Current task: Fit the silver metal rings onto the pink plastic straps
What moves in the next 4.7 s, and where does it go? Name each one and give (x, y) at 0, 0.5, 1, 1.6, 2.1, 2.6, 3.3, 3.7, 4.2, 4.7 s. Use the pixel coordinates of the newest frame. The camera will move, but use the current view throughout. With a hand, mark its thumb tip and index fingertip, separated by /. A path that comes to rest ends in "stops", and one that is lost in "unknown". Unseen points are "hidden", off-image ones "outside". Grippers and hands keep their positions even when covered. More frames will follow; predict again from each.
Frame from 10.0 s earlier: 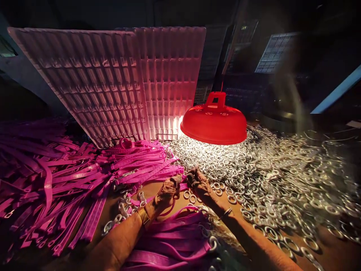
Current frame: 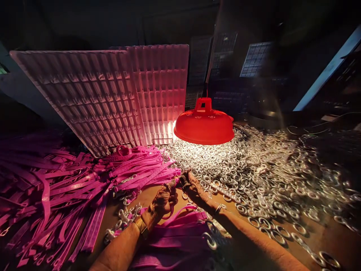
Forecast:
pink plastic strap: hidden (164, 187) (146, 255) (144, 249) (147, 258) (144, 258) (146, 267) outside outside (167, 255)
silver metal ring: (183, 179) (182, 179) (194, 210) (197, 264) (198, 264) outside outside outside (208, 263) (214, 246)
right hand: (179, 179)/(181, 181) (180, 180)/(180, 181) (192, 237)/(189, 216) outside (196, 252)/outside outside outside outside outside (221, 227)/(223, 233)

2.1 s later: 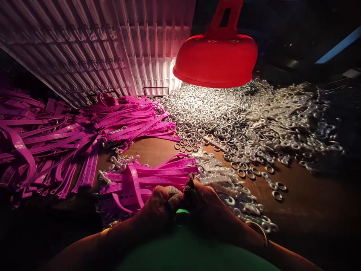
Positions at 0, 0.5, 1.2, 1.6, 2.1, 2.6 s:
pink plastic strap: (138, 192) (136, 192) (139, 197) (141, 200) (173, 199) (158, 188)
silver metal ring: (186, 193) (187, 204) (189, 202) (189, 203) (195, 192) (201, 181)
left hand: (189, 194)/(179, 210) (183, 196)/(169, 208) (189, 202)/(177, 221) (193, 206)/(183, 227) (178, 192)/(163, 200) (147, 186)/(143, 189)
right hand: (186, 186)/(188, 199) (187, 209)/(183, 207) (185, 214)/(184, 202) (190, 227)/(190, 218) (193, 206)/(192, 206) (212, 168)/(211, 172)

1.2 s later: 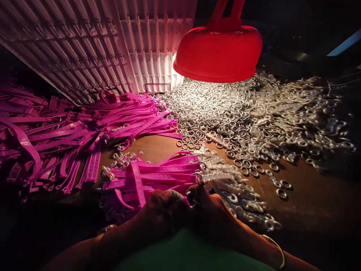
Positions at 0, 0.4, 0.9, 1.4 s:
pink plastic strap: (140, 193) (142, 196) (174, 196) (160, 185)
silver metal ring: (191, 199) (190, 200) (196, 190) (203, 178)
left hand: (191, 199)/(179, 217) (195, 203)/(185, 223) (180, 189)/(164, 197) (149, 183)/(145, 186)
right hand: (186, 210)/(186, 199) (191, 224)/(192, 215) (194, 203)/(194, 203) (214, 165)/(213, 170)

